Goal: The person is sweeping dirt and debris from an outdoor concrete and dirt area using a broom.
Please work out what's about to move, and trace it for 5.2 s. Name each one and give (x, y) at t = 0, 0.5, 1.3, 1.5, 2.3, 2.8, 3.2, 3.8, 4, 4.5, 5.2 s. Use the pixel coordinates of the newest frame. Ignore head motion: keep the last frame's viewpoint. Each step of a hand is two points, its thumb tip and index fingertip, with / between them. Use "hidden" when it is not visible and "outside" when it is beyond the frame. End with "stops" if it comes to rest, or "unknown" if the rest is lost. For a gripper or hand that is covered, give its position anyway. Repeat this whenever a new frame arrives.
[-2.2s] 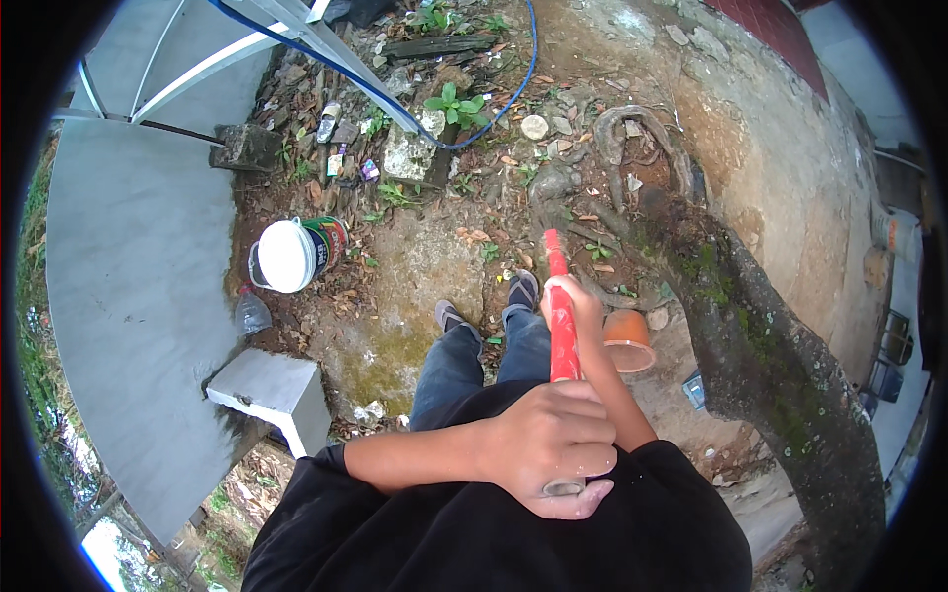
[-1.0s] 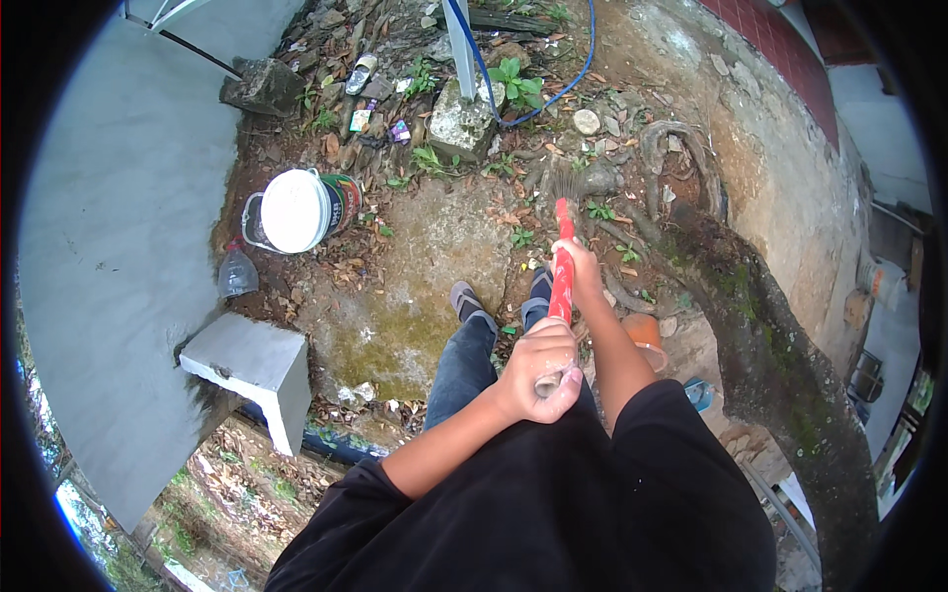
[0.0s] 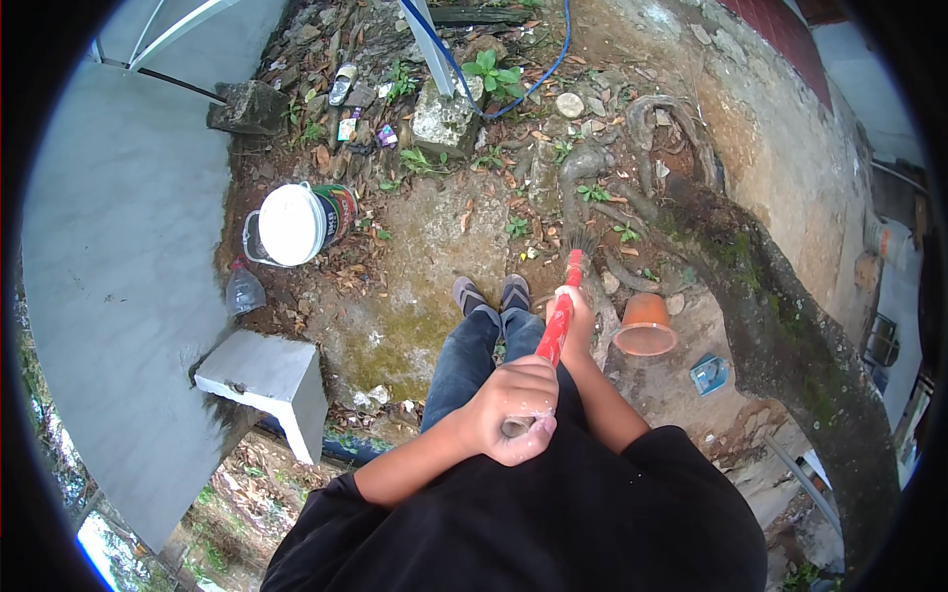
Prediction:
broom with red handle: (564, 308) (507, 310) (485, 310) (442, 288) (402, 285) (412, 263) (387, 332) (411, 383) (403, 376) (409, 316) (400, 251)
left hand: (550, 426)/(530, 427) (562, 464)/(532, 458) (447, 436)/(423, 431) (431, 396)/(412, 395) (416, 430)/(396, 424) (426, 347)/(415, 346) (388, 474)/(364, 463) (342, 567)/(312, 538) (345, 554)/(316, 527) (394, 476)/(373, 468) (434, 322)/(412, 324)
right hand: (547, 299)/(550, 294) (478, 312)/(485, 296) (483, 308)/(493, 296) (450, 289)/(455, 277) (424, 287)/(426, 274) (422, 261)/(426, 248) (415, 323)/(407, 300) (446, 305)/(449, 292) (438, 300)/(445, 287) (435, 293)/(443, 276) (413, 263)/(412, 251)

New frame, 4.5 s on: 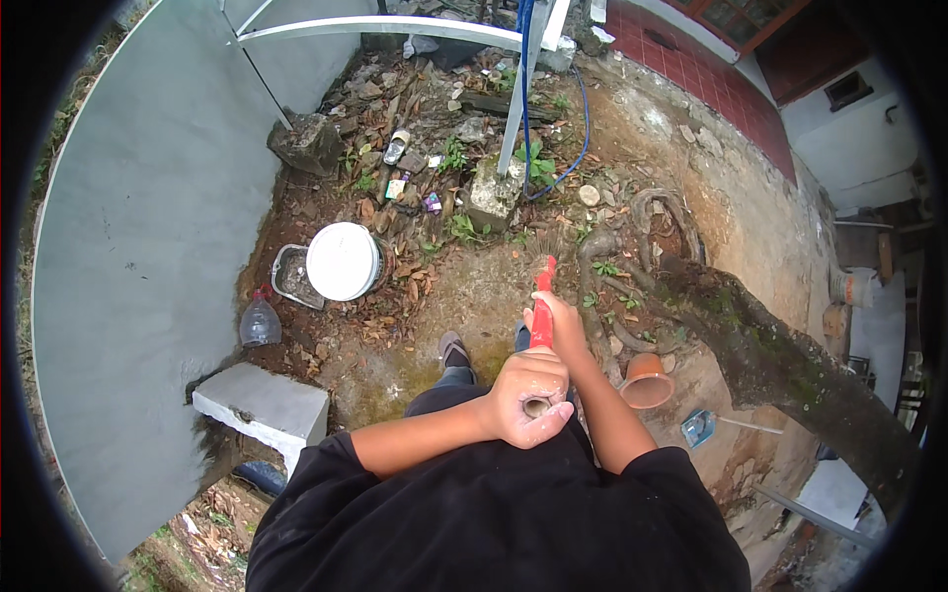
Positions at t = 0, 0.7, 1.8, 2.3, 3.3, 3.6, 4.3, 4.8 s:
broom with red handle: (542, 311) (493, 284) (508, 304) (520, 289) (584, 376) (578, 398) (588, 373) (566, 365)
left hand: (569, 407)/(545, 409) (556, 319)/(537, 321) (511, 342)/(490, 346) (538, 352)/(518, 354) (599, 443)/(582, 443) (607, 475)/(588, 475) (615, 441)/(600, 441) (589, 428)/(571, 434)
right hand: (528, 315)/(536, 301) (483, 304)/(481, 294) (503, 326)/(507, 317) (518, 311)/(520, 300) (559, 388)/(564, 380) (545, 403)/(551, 392) (550, 377)/(555, 370) (533, 374)/(536, 365)

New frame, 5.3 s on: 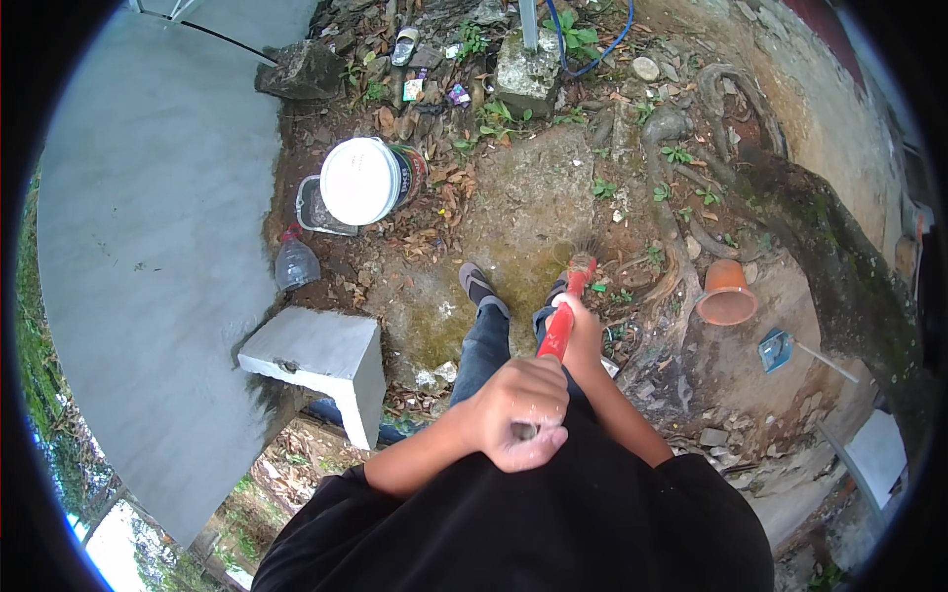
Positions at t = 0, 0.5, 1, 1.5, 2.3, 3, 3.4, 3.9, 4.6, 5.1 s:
broom with red handle: (564, 314) (439, 263) (426, 247) (465, 200) (414, 294) (372, 382) (380, 384) (421, 468) (402, 410) (421, 420)
left hand: (555, 420)/(524, 421) (417, 394)/(394, 393) (438, 363)/(418, 361) (487, 272)/(472, 282) (474, 196)/(489, 209) (297, 373)/(328, 363) (444, 465)/(452, 457) (650, 151)/(640, 145) (589, 228)/(589, 212) (569, 134)/(560, 136)
right hand: (541, 314)/(547, 302) (451, 272)/(454, 256) (455, 263)/(454, 248) (493, 217)/(491, 207) (470, 162)/(442, 141) (393, 356)/(377, 352) (391, 377)/(393, 383) (430, 467)/(426, 465) (399, 403)/(401, 409) (419, 413)/(424, 418)

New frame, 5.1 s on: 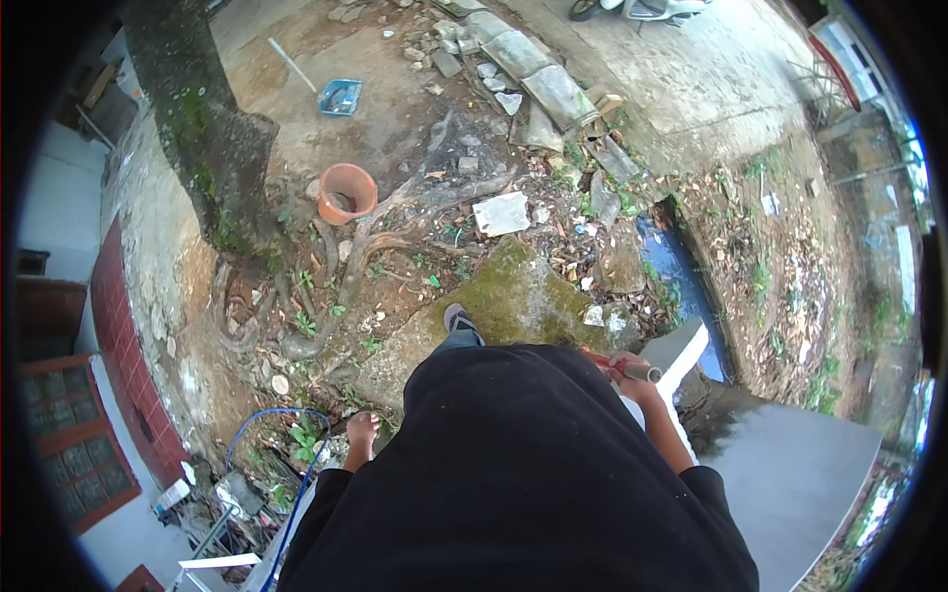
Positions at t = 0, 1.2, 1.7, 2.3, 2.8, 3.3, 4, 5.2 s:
broom with red handle: (615, 366) (609, 357) (618, 366) (623, 347) (618, 290) (560, 169) (434, 56) outside
left hand: (368, 409)/(375, 412) (361, 261)/(364, 264) (377, 289)/(375, 292) (394, 356)/(398, 361) (387, 320)/(389, 324) (500, 137)/(493, 125) (430, 20)/(417, 27) outside
right hand: (609, 371)/(611, 365) (601, 360)/(604, 358) (617, 364)/(621, 364) (619, 347)/(629, 341) (617, 293)/(623, 287) (557, 175)/(556, 168) (440, 99)/(442, 91) (418, 1)/(422, 3)

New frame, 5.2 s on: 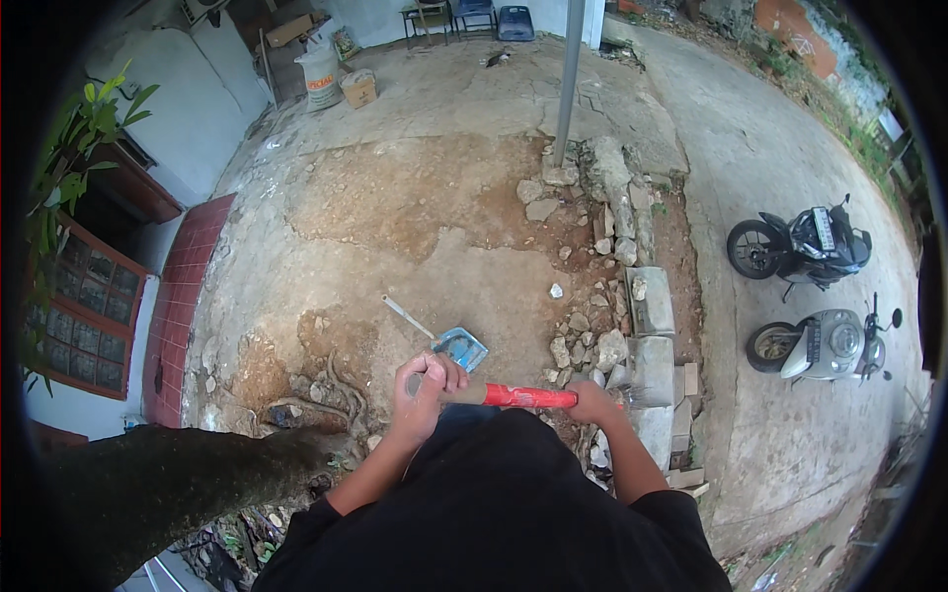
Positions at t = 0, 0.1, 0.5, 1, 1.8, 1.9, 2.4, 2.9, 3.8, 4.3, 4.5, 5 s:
broom with red handle: (533, 397) (536, 382) (564, 276) (545, 172) (502, 102) (505, 94) (519, 82) (524, 72) (582, 59) (627, 54) (640, 54) (669, 59)
left hand: (432, 358)/(436, 375) (436, 352)/(440, 372) (504, 209)/(508, 218) (484, 119)/(489, 124) (445, 73)/(447, 78) (453, 62)/(454, 66) (495, 41)/(494, 46) (513, 31)/(513, 36) (598, 28)/(596, 32) (623, 24)/(631, 28) (638, 26)/(645, 29) (665, 34)/(669, 35)
right hand: (562, 404)/(568, 401) (564, 390)/(569, 387) (595, 318)/(600, 318) (583, 215)/(587, 214) (536, 134)/(538, 131) (537, 128)/(539, 126) (532, 120)/(536, 122) (523, 105)/(527, 111) (566, 83)/(567, 89) (620, 78)/(621, 81) (634, 79)/(635, 82) (667, 84)/(669, 86)

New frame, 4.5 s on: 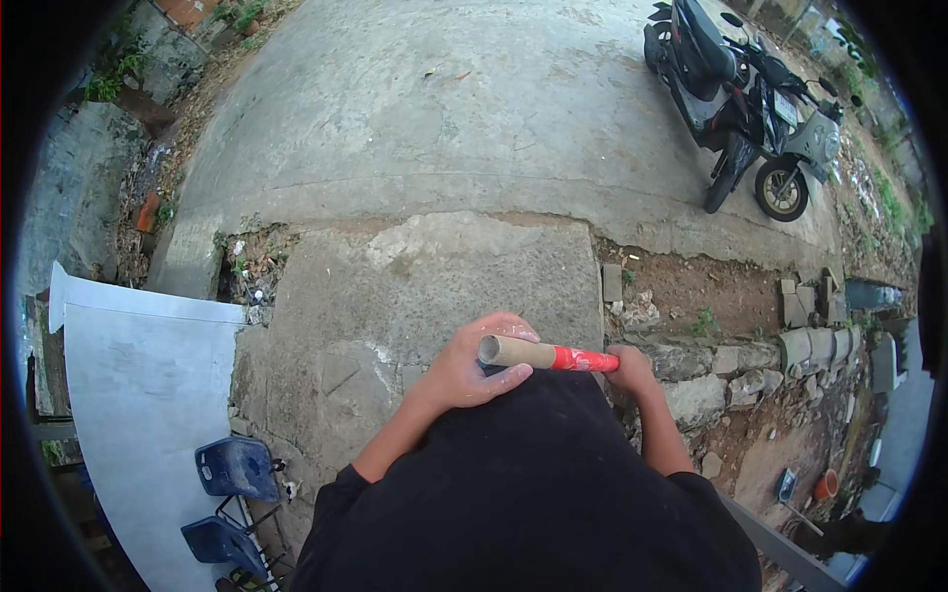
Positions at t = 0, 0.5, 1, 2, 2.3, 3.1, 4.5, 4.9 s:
broom with red handle: (584, 360) (529, 235) (506, 101) (351, 70) (363, 77) (427, 40) (400, 16) outside
left hand: (528, 377)/(530, 340) (450, 215)/(457, 198) (444, 73)/(451, 63) (343, 44)/(337, 51) (363, 52)/(358, 55) (436, 12)/(425, 15) outside outside
right hand: (602, 366)/(608, 364) (570, 261)/(575, 259) (541, 136)/(542, 135) (356, 99)/(361, 95) (374, 102)/(376, 98) (431, 67)/(434, 64) (404, 36)/(405, 33) (447, 14)/(449, 11)

